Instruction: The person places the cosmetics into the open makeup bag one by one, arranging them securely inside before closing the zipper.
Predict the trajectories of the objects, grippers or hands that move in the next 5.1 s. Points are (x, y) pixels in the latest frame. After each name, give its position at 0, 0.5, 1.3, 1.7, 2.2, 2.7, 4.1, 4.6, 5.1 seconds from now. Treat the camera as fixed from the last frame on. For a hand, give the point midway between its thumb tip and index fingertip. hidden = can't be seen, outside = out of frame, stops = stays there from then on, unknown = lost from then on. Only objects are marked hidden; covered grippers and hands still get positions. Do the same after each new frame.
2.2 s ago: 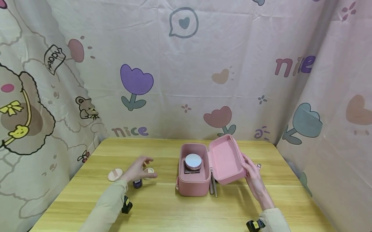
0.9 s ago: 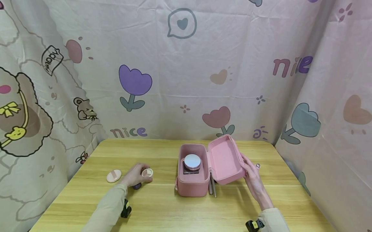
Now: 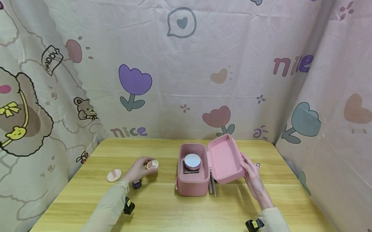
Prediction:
small round beige concealer pot: (152, 166) (157, 160) (167, 156) (174, 156) (183, 155) (191, 159) (200, 177) stops
left hand: (152, 166) (155, 160) (167, 158) (174, 158) (183, 157) (190, 160) (200, 168) (193, 156) (178, 152)

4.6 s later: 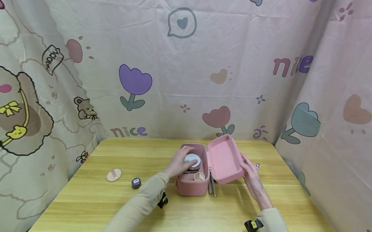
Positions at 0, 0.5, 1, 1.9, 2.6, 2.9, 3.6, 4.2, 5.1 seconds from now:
small dark purple jar: (136, 183) (136, 183) (136, 183) (136, 183) (136, 183) (136, 183) (138, 181) (143, 176) (157, 165)
left hand: (193, 156) (177, 152) (157, 154) (131, 177) (132, 184) (133, 185) (135, 183) (140, 177) (154, 166)

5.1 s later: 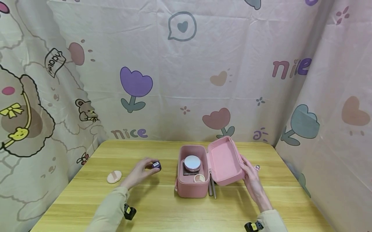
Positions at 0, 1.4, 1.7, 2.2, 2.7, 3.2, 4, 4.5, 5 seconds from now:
small dark purple jar: (157, 166) (180, 159) (186, 160) (193, 164) (198, 168) (200, 171) (200, 176) stops
left hand: (154, 167) (178, 161) (185, 162) (192, 166) (197, 170) (199, 173) (197, 165) (188, 160) (173, 158)

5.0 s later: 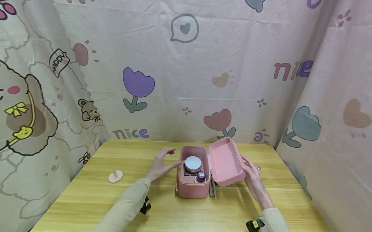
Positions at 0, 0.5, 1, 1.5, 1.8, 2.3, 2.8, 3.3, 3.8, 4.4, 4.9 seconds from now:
round peach powder puff: (116, 176) (116, 176) (116, 176) (116, 176) (116, 176) (116, 176) (117, 176) (118, 175) (122, 172) (132, 165) (142, 162)
left hand: (174, 158) (149, 158) (123, 158) (110, 170) (112, 174) (114, 176) (114, 174) (115, 175) (119, 171) (130, 165) (140, 163)

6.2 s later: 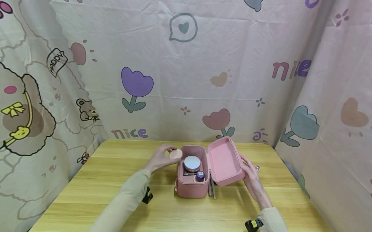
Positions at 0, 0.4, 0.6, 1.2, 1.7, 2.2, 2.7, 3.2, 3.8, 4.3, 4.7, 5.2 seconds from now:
round peach powder puff: (176, 155) (185, 153) (188, 152) (193, 153) (191, 161) stops
left hand: (175, 156) (184, 154) (188, 154) (192, 153) (184, 147) (179, 147) (178, 146) (178, 147) (177, 148) (173, 150) (170, 151) (166, 154)
right hand: (238, 162) (238, 161) (238, 162) (238, 162) (238, 161) (238, 161) (238, 161) (237, 162) (236, 161) (234, 156) (232, 152) (229, 147)

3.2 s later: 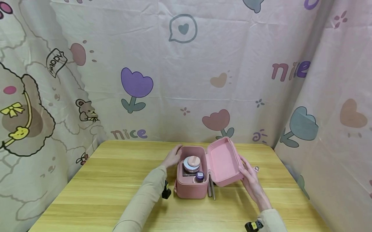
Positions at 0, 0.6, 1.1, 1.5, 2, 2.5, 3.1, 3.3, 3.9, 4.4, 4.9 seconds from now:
left hand: (178, 148) (176, 149) (173, 150) (170, 152) (166, 155) (163, 158) (161, 162) stops
right hand: (237, 163) (236, 161) (234, 157) (231, 153) (228, 148) (225, 143) (219, 138) (217, 136) (219, 135) (213, 156) (206, 170)

